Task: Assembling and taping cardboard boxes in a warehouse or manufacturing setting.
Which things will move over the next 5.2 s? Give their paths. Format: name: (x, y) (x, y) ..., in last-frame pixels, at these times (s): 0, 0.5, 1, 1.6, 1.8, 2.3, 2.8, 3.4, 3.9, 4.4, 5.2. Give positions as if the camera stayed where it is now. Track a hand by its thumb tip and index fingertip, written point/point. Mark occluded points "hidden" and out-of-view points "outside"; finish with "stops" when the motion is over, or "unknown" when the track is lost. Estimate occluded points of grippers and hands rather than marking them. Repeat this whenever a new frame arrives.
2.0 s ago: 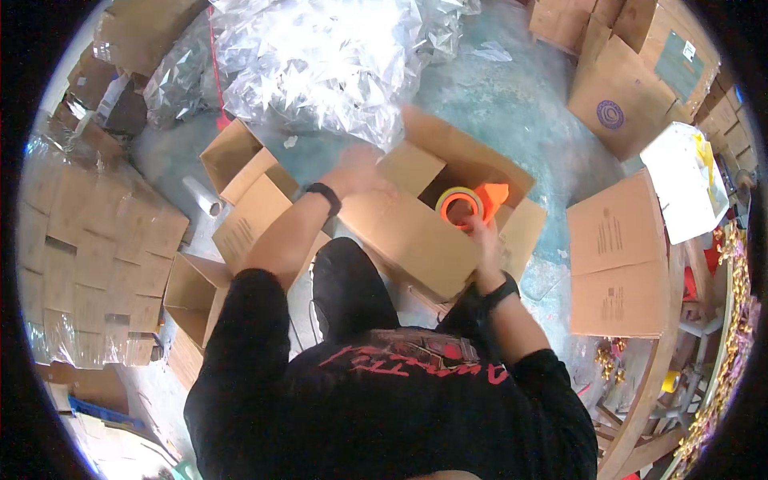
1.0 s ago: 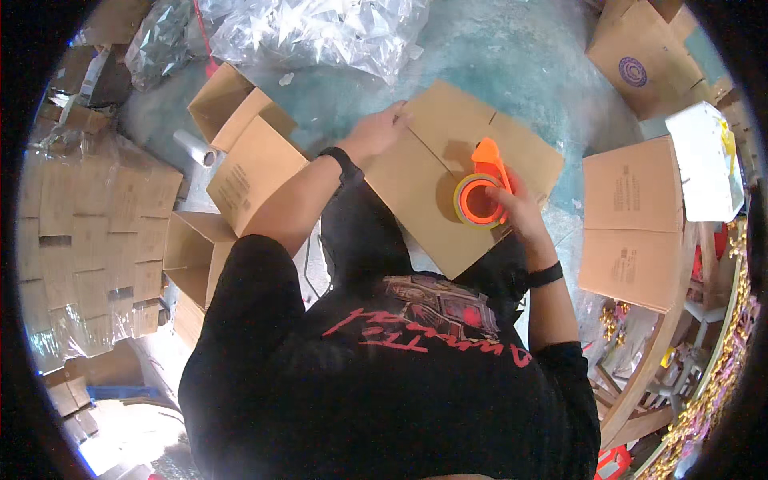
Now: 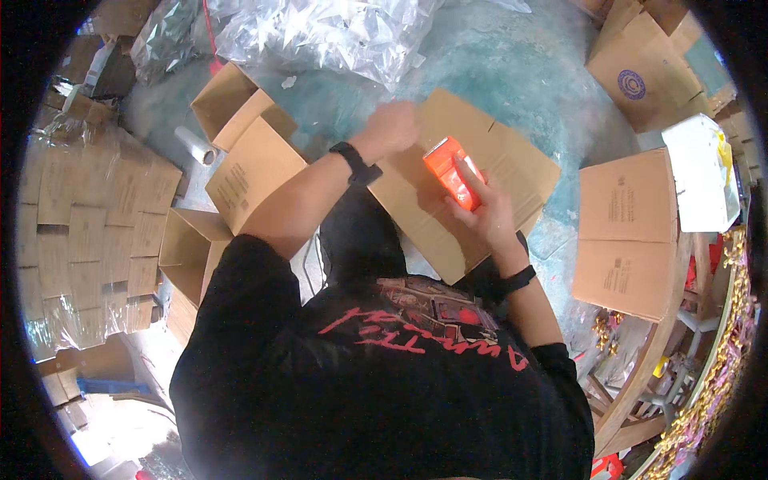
orange tape dispenser: (456, 174) (445, 166) (428, 163) (496, 225) (529, 273) (521, 278) (512, 207) (489, 247) (481, 272) (492, 298) (466, 272)
brown cardboard box: (463, 182) (461, 185) (458, 183) (469, 189) (468, 191) (470, 194) (445, 156) (497, 169) (497, 169) (497, 169) (481, 168)
left hand: (423, 121)/(412, 116) (401, 108)/(402, 117) (394, 134)/(380, 144) (425, 125)/(406, 134) (426, 124)/(408, 131) (427, 122)/(407, 128) (385, 103)/(369, 109) (429, 208)/(444, 213) (461, 229)/(466, 246) (391, 123)/(396, 125) (441, 122)/(426, 124)
right hand: (451, 202)/(456, 160) (446, 194)/(448, 151) (432, 173)/(431, 151) (495, 252)/(499, 210) (530, 298)/(536, 257) (522, 302)/(524, 268) (500, 233)/(507, 211) (492, 273)/(504, 229) (480, 303)/(494, 253) (487, 329)/(505, 280) (464, 264)/(459, 244)

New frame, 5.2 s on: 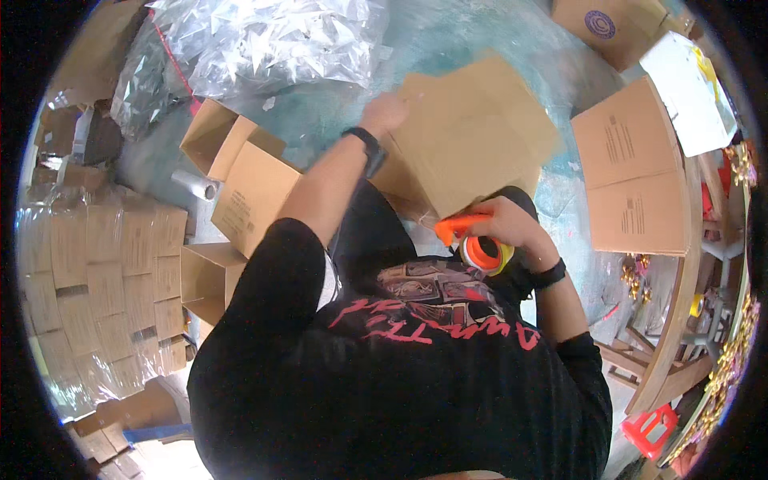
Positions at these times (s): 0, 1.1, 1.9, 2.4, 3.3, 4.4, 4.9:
orange tape dispenser: (474, 242) (549, 240) (579, 184) (499, 201) (516, 243) (418, 227) (474, 210)
brown cardboard box: (468, 138) (418, 129) (476, 134) (444, 122) (449, 138) (421, 126) (418, 123)
left hand: (418, 103)/(406, 110) (328, 95)/(332, 97) (473, 194)/(435, 149) (392, 137)/(386, 107) (370, 158)/(379, 164) (357, 117)/(334, 110) (361, 140)/(340, 122)
right hand: (469, 234)/(461, 216) (565, 238)/(546, 210) (598, 193)/(583, 174) (514, 199)/(502, 177) (535, 280)/(518, 242) (415, 229)/(421, 216) (476, 204)/(480, 204)

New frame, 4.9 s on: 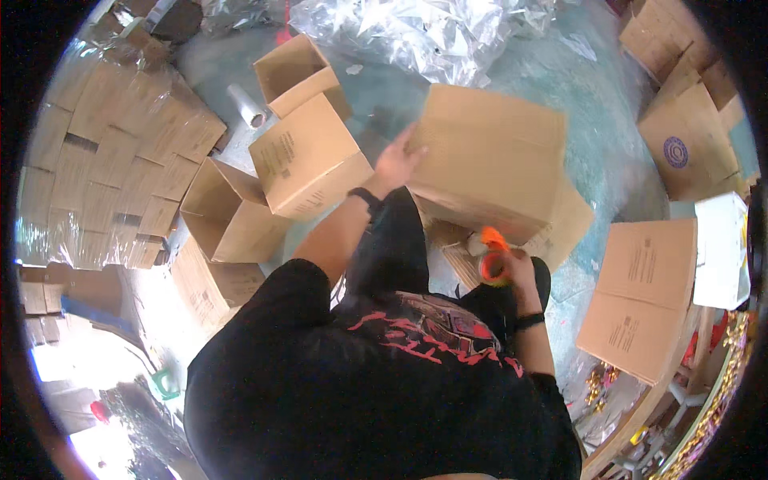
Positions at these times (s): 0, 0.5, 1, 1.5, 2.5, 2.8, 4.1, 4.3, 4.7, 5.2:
orange tape dispenser: (493, 258) (533, 275) (643, 323) (637, 334) (680, 355) (671, 412) (537, 289) (527, 304) (548, 319) (605, 206)
brown cardboard box: (486, 158) (400, 93) stops
brown cardboard box: (638, 298) (638, 298) (638, 298) (642, 284) (634, 288) (622, 322) (544, 253) (524, 237) (524, 205) (490, 151)
left hand: (423, 148)/(411, 122) (362, 192)/(360, 190) (390, 201)/(387, 175) (378, 201)/(374, 178) (436, 166)/(432, 141) (536, 261)/(548, 248) (460, 212)/(448, 201) (475, 185)/(460, 177) (464, 143)/(448, 136) (421, 107)/(408, 106)
right hand: (498, 253)/(500, 255) (545, 282)/(537, 269) (641, 330)/(645, 319) (633, 336)/(645, 343) (672, 375)/(692, 356) (668, 432)/(691, 402) (542, 299)/(560, 286) (533, 315)/(551, 300) (553, 327)/(568, 311) (607, 231)/(608, 200)

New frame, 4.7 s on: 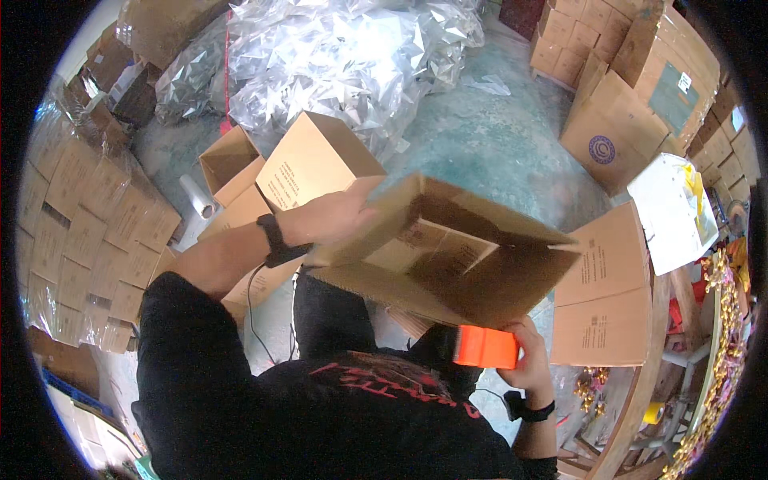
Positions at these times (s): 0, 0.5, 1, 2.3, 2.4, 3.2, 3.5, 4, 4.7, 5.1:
orange tape dispenser: (486, 348) (516, 230) (473, 299) (446, 243) (471, 254) (446, 276) (457, 265) (434, 259) (423, 255) (417, 252)
brown cardboard box: (444, 252) (415, 210) (416, 219) (419, 228) (427, 233) (419, 256) (420, 257) (419, 255) (411, 253) (411, 253)
left hand: (374, 208)/(364, 205) (343, 184)/(335, 184) (340, 177)/(332, 173) (366, 218)/(369, 188) (379, 228)/(370, 196) (389, 215)/(382, 205) (392, 194)/(392, 186) (396, 204)/(394, 205) (414, 220)/(421, 230) (378, 193)/(381, 193)
right hand: (494, 354)/(504, 336) (523, 251)/(520, 224) (497, 309)/(493, 290) (440, 259)/(443, 244) (462, 265)/(475, 254) (454, 284)/(453, 272) (464, 280)/(472, 256) (435, 282)/(458, 239) (425, 282)/(434, 234) (421, 280)/(420, 236)

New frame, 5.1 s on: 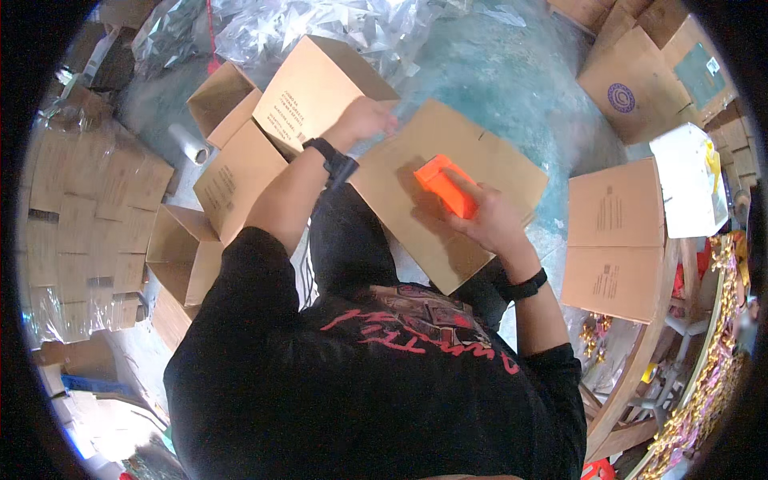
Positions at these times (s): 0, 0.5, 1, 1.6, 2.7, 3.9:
orange tape dispenser: (446, 187) (422, 174) (462, 218) (510, 295) (479, 276) (552, 217)
brown cardboard box: (446, 194) (449, 196) (455, 197) (457, 203) (448, 189) (475, 186)
left hand: (397, 119)/(399, 120) (400, 126)/(397, 124) (408, 129)/(397, 134) (403, 125)/(403, 118) (405, 117)/(395, 116) (437, 225)/(447, 244)
right hand: (450, 218)/(450, 170) (428, 196)/(430, 168) (471, 242)/(469, 203) (522, 320)/(519, 288) (475, 262)/(481, 254) (548, 235)/(578, 214)

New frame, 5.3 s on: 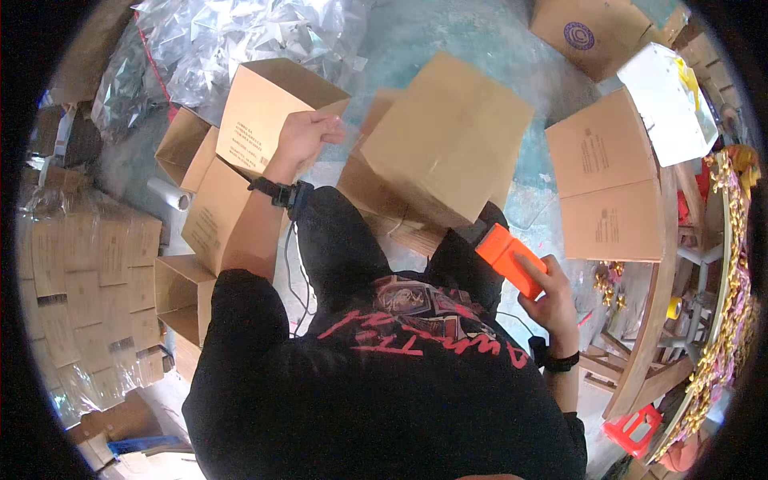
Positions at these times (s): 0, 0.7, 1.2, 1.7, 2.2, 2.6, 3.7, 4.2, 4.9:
orange tape dispenser: (510, 259) (471, 227) (409, 222) (513, 232) (513, 184) (425, 238) (536, 164) (466, 230) (495, 240)
brown cardboard box: (444, 142) (443, 137) (456, 128) (415, 133) (423, 134) (421, 136) (434, 132) (404, 135) (404, 135)
left hand: (337, 117)/(342, 122) (388, 114)/(384, 103) (420, 158)/(382, 131) (338, 130)/(336, 132) (341, 132)/(345, 127) (369, 111)/(353, 101) (384, 177)/(377, 146) (352, 148)/(347, 138) (302, 169)/(311, 174)
right hand: (524, 296)/(519, 255) (480, 224)/(470, 205) (400, 223)/(400, 213) (518, 240)/(515, 235) (519, 201)/(516, 190) (441, 258)/(423, 234) (540, 181)/(536, 159) (476, 247)/(468, 222) (511, 269)/(497, 233)

